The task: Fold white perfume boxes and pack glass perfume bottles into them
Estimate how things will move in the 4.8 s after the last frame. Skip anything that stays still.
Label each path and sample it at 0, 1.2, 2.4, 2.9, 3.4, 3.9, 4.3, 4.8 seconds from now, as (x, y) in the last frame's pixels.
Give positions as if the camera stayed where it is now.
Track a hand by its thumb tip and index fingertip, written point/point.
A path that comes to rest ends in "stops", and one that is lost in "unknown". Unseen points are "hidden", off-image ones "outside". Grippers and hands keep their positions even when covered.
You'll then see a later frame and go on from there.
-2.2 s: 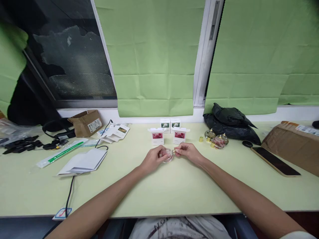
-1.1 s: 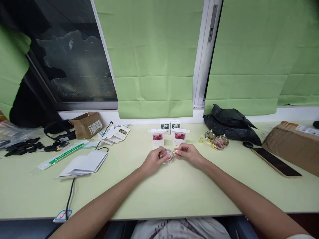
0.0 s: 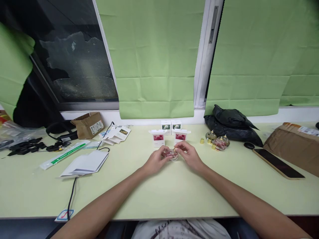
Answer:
gold perfume cap: (202, 141) (202, 141) hidden (184, 149) (177, 143) (173, 149) stops
right hand: (176, 148)/(176, 148) (174, 151)/(174, 150) (200, 144)/(200, 141) (186, 149)/(184, 148) (179, 148)/(175, 143) (176, 151)/(172, 149) stops

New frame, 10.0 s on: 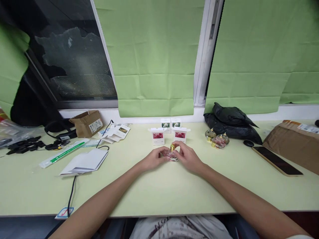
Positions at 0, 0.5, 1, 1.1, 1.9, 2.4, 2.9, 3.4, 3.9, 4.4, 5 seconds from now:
round pink glass perfume bottle: (172, 156) (172, 156) (172, 156) (172, 156) (172, 156) (171, 156) (171, 155) (171, 155) (171, 155) (172, 155) (175, 147)
gold perfume cap: (172, 147) (172, 147) (172, 147) (172, 147) (172, 147) (171, 148) (172, 148) (172, 147) (172, 148) (173, 149) (180, 141)
white perfume box with red picture: (158, 137) (158, 137) (158, 137) (158, 137) (158, 137) (158, 137) (158, 137) (158, 138) (163, 141) (161, 138) (158, 138)
left hand: (171, 158)/(173, 153) (171, 157)/(173, 153) (171, 157)/(173, 154) (171, 157)/(172, 154) (171, 157)/(173, 154) (163, 145)/(164, 144) (156, 140)/(148, 133) (157, 139)/(152, 131) (157, 145)/(162, 139) (155, 143)/(161, 138) (154, 141)/(158, 136)
right hand: (176, 151)/(173, 146) (176, 152)/(173, 146) (176, 151)/(173, 146) (176, 151)/(173, 146) (174, 153)/(172, 148) (172, 156)/(172, 152) (174, 155)/(172, 152) (172, 155)/(172, 150) (172, 155)/(172, 150) (173, 155)/(174, 153) (178, 146)/(180, 146)

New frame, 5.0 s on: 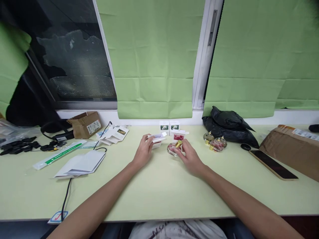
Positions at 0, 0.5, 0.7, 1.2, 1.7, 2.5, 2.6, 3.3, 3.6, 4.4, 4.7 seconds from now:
round pink glass perfume bottle: (173, 149) (177, 142) (174, 144) (173, 145) (171, 148) stops
gold perfume cap: (178, 144) (185, 141) (183, 143) (181, 142) (178, 144) (174, 141) (173, 141) (170, 141) stops
white perfume box with red picture: (157, 140) (168, 148) (170, 151) (171, 152) (170, 155) (169, 159) stops
left hand: (152, 143)/(156, 138) (158, 151)/(167, 148) (159, 153)/(169, 149) (164, 155)/(163, 141) (168, 159)/(169, 153) (171, 159)/(172, 152) (171, 159)/(172, 152) (171, 157)/(173, 150) (171, 157)/(173, 151) (171, 157)/(172, 153) (171, 157)/(172, 154)
right hand: (177, 149)/(178, 149) (184, 145)/(182, 139) (182, 147)/(180, 141) (180, 148)/(177, 143) (178, 150)/(174, 146) (177, 152)/(177, 137) (177, 152)/(177, 138) (173, 159)/(173, 138) (171, 160)/(173, 138) (171, 160)/(172, 140) (171, 159)/(171, 140)

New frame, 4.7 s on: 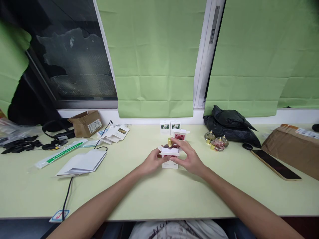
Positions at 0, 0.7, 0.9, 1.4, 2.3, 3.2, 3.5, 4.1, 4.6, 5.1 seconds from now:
left hand: (172, 156)/(173, 153) (172, 156)/(172, 154) (172, 156)/(171, 154) (171, 157)/(171, 154) (172, 157)/(171, 155) (168, 153)/(165, 144) (166, 152)/(166, 145) (166, 152)/(158, 143) (165, 151)/(157, 146) (166, 151)/(162, 147)
right hand: (172, 159)/(172, 139) (173, 158)/(172, 141) (173, 158)/(171, 142) (172, 159)/(170, 144) (174, 157)/(171, 149) (176, 153)/(173, 145) stops

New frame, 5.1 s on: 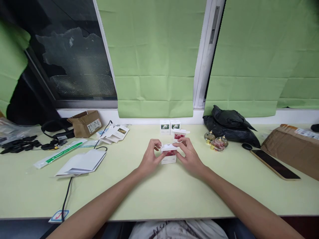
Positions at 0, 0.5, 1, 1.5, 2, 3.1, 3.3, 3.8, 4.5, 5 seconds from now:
left hand: (166, 151)/(162, 147) (165, 151)/(164, 148) (165, 151)/(164, 148) (164, 150)/(164, 148) (161, 147)/(164, 146) (169, 164)/(175, 148) (173, 168)/(176, 151) (174, 174)/(171, 150) (174, 175)/(174, 152) (174, 175)/(175, 153)
right hand: (177, 151)/(173, 146) (177, 150)/(175, 142) (176, 151)/(178, 141) (179, 150)/(175, 144) (178, 150)/(174, 143) (175, 154)/(174, 152) (176, 153)/(176, 154) (176, 154)/(175, 155) (174, 155)/(174, 156) (174, 155)/(173, 157)

